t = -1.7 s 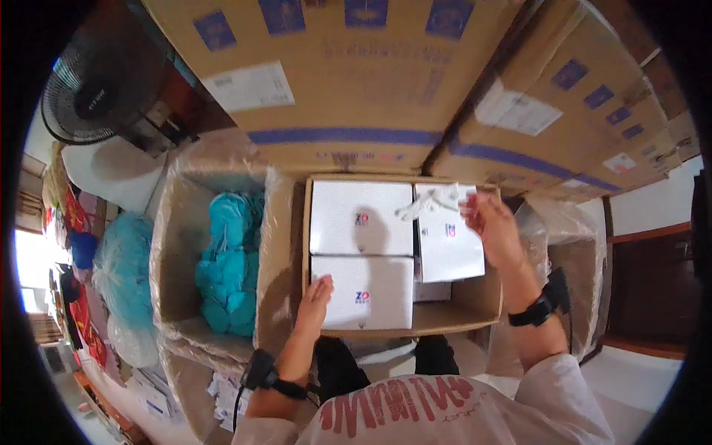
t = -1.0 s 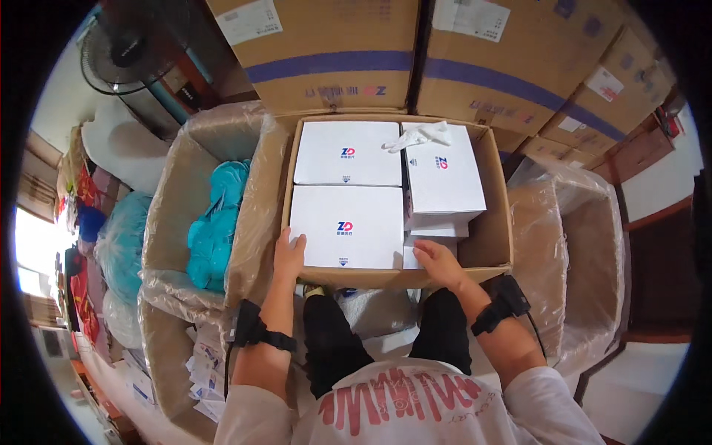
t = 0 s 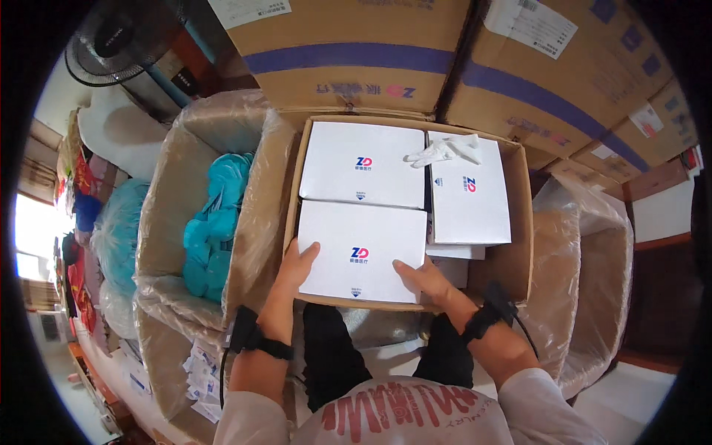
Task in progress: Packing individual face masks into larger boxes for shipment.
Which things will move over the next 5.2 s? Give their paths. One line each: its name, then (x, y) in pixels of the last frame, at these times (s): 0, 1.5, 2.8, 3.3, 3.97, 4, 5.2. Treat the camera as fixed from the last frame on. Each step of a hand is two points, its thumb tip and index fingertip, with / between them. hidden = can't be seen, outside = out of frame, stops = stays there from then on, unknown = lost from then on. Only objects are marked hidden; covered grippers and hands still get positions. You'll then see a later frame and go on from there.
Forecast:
white glove: (445, 150) (433, 159) (506, 206) (669, 207) hidden hidden hidden
white ZD mask box: (360, 251) (290, 322) (294, 304) (292, 309) (294, 297) (293, 299) (291, 310)
white ZD mask box: (468, 192) (468, 192) (468, 192) (468, 192) (468, 192) (468, 192) (464, 223)
left hand: (316, 245)/(306, 238) (222, 348)/(219, 324) (236, 345)/(217, 316) (236, 350)/(220, 316) (234, 331)/(220, 301) (232, 335)/(218, 305) (217, 333)/(234, 322)
right hand: (398, 264)/(401, 252) (458, 161)/(456, 137) (502, 201)/(498, 208) (659, 246)/(668, 224) (625, 125)/(619, 120) (594, 142)/(586, 138) (494, 254)/(490, 253)

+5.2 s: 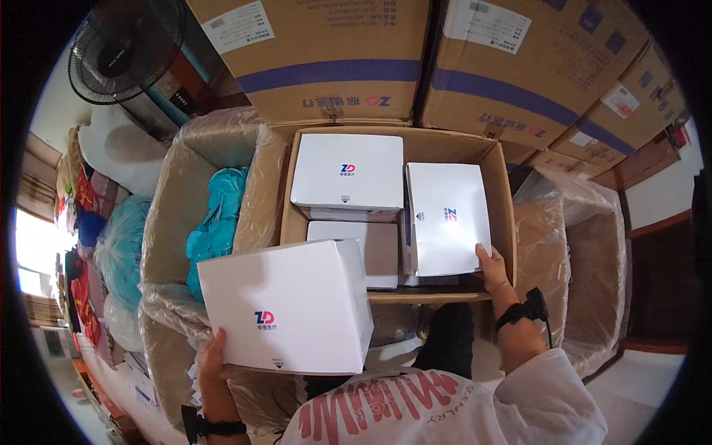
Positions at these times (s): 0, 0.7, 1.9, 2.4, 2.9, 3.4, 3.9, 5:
white ZD mask box: (286, 306) (290, 317) (290, 343) (240, 360) (253, 332) (318, 287) (311, 298) (336, 293)
white ZD mask box: (447, 219) (477, 218) (412, 256) (354, 251) (353, 259) (355, 229) (356, 209) (358, 204)
left hand: (217, 328)/(233, 320) (225, 333)/(234, 323) (235, 370)/(243, 358) (197, 412)/(199, 391) (187, 370)/(190, 349) (211, 306)/(225, 286) (209, 337)/(219, 315) (221, 324)/(226, 295)
right hand: (477, 246)/(475, 245) (537, 227)/(530, 228) (464, 217)/(456, 209) (399, 213)/(400, 206) (430, 299)/(421, 261) (433, 325)/(444, 255) (412, 190)/(402, 199) (423, 191)/(401, 201)

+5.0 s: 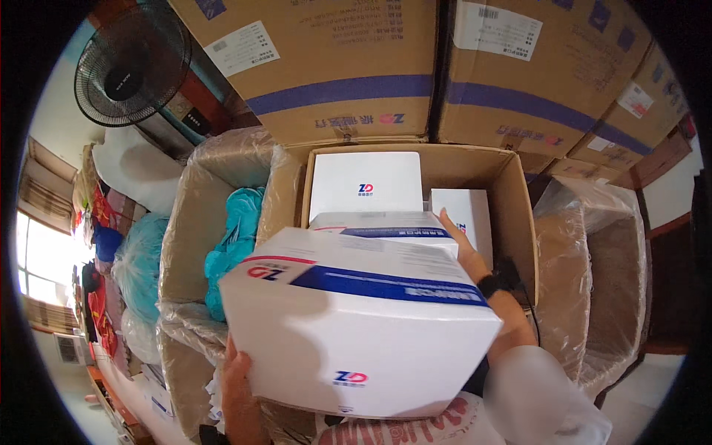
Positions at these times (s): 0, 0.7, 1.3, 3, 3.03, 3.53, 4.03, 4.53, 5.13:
white ZD mask box: (356, 320) (365, 324) (378, 311) (359, 359) (362, 356) (369, 268) (365, 277) (368, 283) (350, 343)
right hand: (444, 210)/(422, 220) (463, 236)/(433, 245) (469, 240)/(439, 248) (460, 260)/(504, 189) (458, 255)/(503, 184) (426, 196)/(447, 169) (436, 175)/(433, 186) (428, 197)/(431, 192) (404, 303)/(392, 277)

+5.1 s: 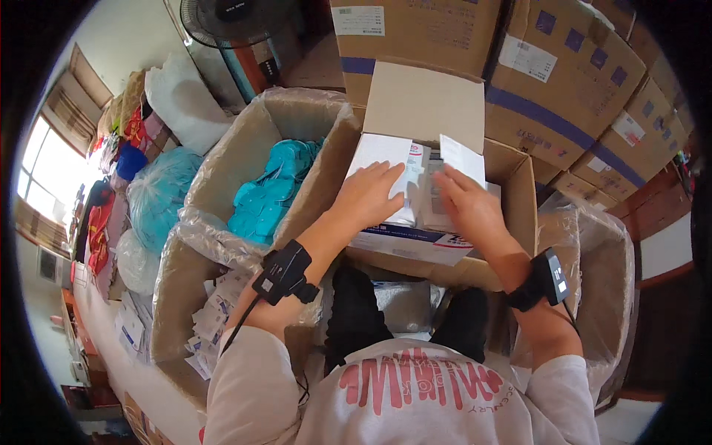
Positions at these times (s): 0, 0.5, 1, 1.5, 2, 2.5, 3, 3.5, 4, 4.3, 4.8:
plastic mask wrapper: hidden (446, 186) (446, 186) (446, 186) (446, 186) (441, 180) (482, 164) (422, 276) (391, 335) (399, 350) (381, 287)
teal face masks with white straps: hidden hidden hidden hidden hidden hidden (488, 167) (428, 280) (398, 342) (400, 353) (370, 283)
left hand: (400, 195)/(397, 162) (317, 147)/(324, 131) (340, 159)/(336, 146) (326, 170)/(322, 161) (342, 165)/(333, 152) (377, 235)/(383, 225) (382, 216)/(386, 202) (443, 240)/(440, 238) (432, 307)/(420, 305) (425, 309)/(420, 315) (362, 235)/(362, 234)
right hand: (446, 200)/(442, 176) (504, 211)/(509, 205) (472, 208)/(489, 193) (471, 206)/(479, 195) (469, 205)/(481, 183) (458, 220)/(445, 196) (542, 175)/(534, 166) (488, 276)/(474, 263) (447, 314)/(449, 306) (444, 326)/(445, 320) (439, 367)/(438, 355)

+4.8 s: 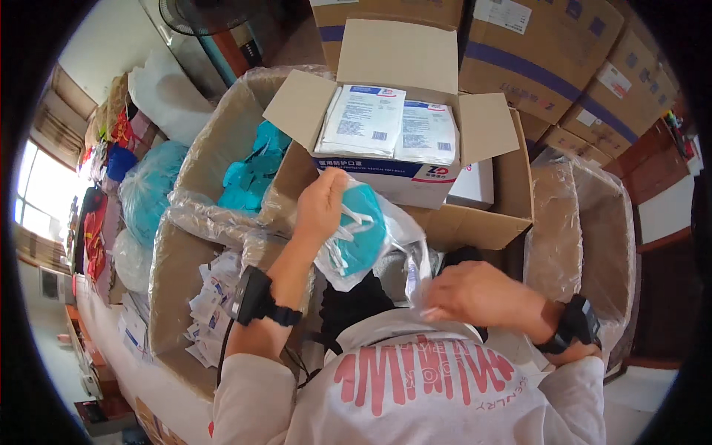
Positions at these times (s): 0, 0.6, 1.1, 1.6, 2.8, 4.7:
plastic mask wrapper: (369, 236) (369, 266) (368, 263) (376, 276) (229, 275) hidden
teal face masks with white straps: (356, 230) (424, 187) (435, 284) (438, 292) (478, 225) (396, 213)
left hand: (343, 178)/(344, 180) (347, 212)/(348, 209) (356, 230)/(361, 229) (374, 243)/(373, 236) (187, 246)/(180, 240) (370, 216)/(380, 201)
right hand: (440, 314)/(437, 300) (474, 166)/(464, 167) (405, 240)/(401, 231) (393, 259)/(385, 250) (481, 191)/(478, 194) (431, 223)/(436, 200)

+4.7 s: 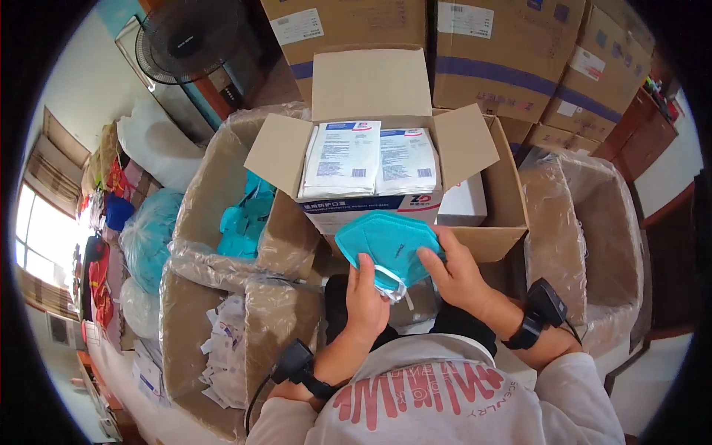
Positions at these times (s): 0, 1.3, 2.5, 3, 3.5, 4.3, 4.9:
teal face masks with white straps: (387, 248) (340, 318) (365, 349) (361, 347) (407, 326) (362, 315) (369, 348)
left hand: (362, 254)/(372, 237) (368, 296)/(368, 285) (379, 346)/(368, 341) (378, 341)/(368, 335) (414, 327)/(403, 319) (381, 298)/(371, 294) (378, 353)/(371, 343)
right hand: (421, 255)/(425, 230) (438, 251)/(435, 260) (465, 350)/(470, 350) (482, 334)/(489, 333) (428, 331)/(428, 327) (389, 281)/(391, 292) (442, 352)/(449, 359)

